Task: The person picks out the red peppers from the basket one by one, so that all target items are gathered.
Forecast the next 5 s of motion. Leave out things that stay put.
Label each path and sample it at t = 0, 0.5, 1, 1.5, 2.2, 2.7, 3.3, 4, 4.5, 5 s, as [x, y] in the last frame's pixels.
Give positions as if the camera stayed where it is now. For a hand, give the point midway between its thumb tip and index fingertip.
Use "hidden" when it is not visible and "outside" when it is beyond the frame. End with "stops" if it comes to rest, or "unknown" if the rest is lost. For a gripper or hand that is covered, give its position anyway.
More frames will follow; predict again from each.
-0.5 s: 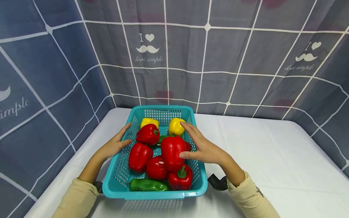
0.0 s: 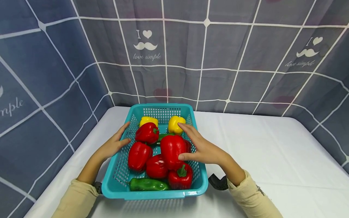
red bell pepper: [173, 151] [173, 151] [173, 152] [174, 151] [175, 149] [183, 139] [195, 128] [207, 121] [211, 120] [212, 121]
right hand: [177, 141] [174, 146] [172, 151] unknown

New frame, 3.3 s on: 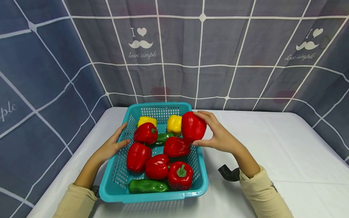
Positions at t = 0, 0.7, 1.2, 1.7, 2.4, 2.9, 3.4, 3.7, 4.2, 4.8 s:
red bell pepper: [194, 127] [206, 119] [210, 118] [212, 119] [212, 123] [210, 125] [209, 128] [208, 129] stops
right hand: [192, 130] [206, 121] [210, 120] [211, 121] [211, 124] [210, 127] [208, 129] [208, 130] [209, 131] [212, 131]

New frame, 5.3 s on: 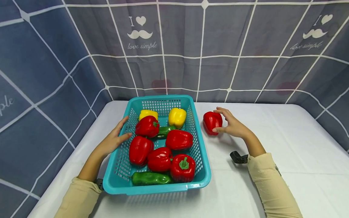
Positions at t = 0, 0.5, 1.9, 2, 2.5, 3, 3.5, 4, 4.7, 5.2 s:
right hand: [213, 121] [212, 120] [200, 122] [198, 122] [187, 125] [180, 125] [176, 125] [171, 131] [173, 142] [175, 145]

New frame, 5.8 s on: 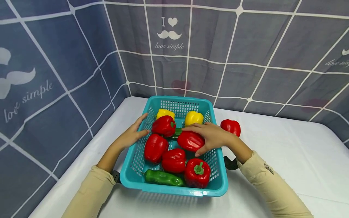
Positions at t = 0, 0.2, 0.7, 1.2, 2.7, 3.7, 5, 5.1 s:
red bell pepper: [191, 141] [191, 138] [191, 134] [200, 128] [249, 123] [265, 127] [261, 134] [262, 134]
right hand: [188, 143] [188, 140] [188, 135] [198, 129] [248, 123] [266, 125] [261, 133] [261, 133]

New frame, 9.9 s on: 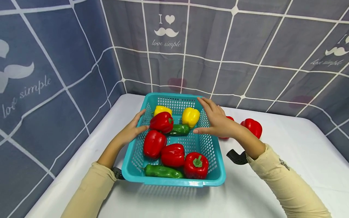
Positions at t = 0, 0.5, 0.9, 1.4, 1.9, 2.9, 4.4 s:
right hand: [195, 115] [185, 127] [178, 130] [166, 132] [158, 137] [150, 149] [148, 145]

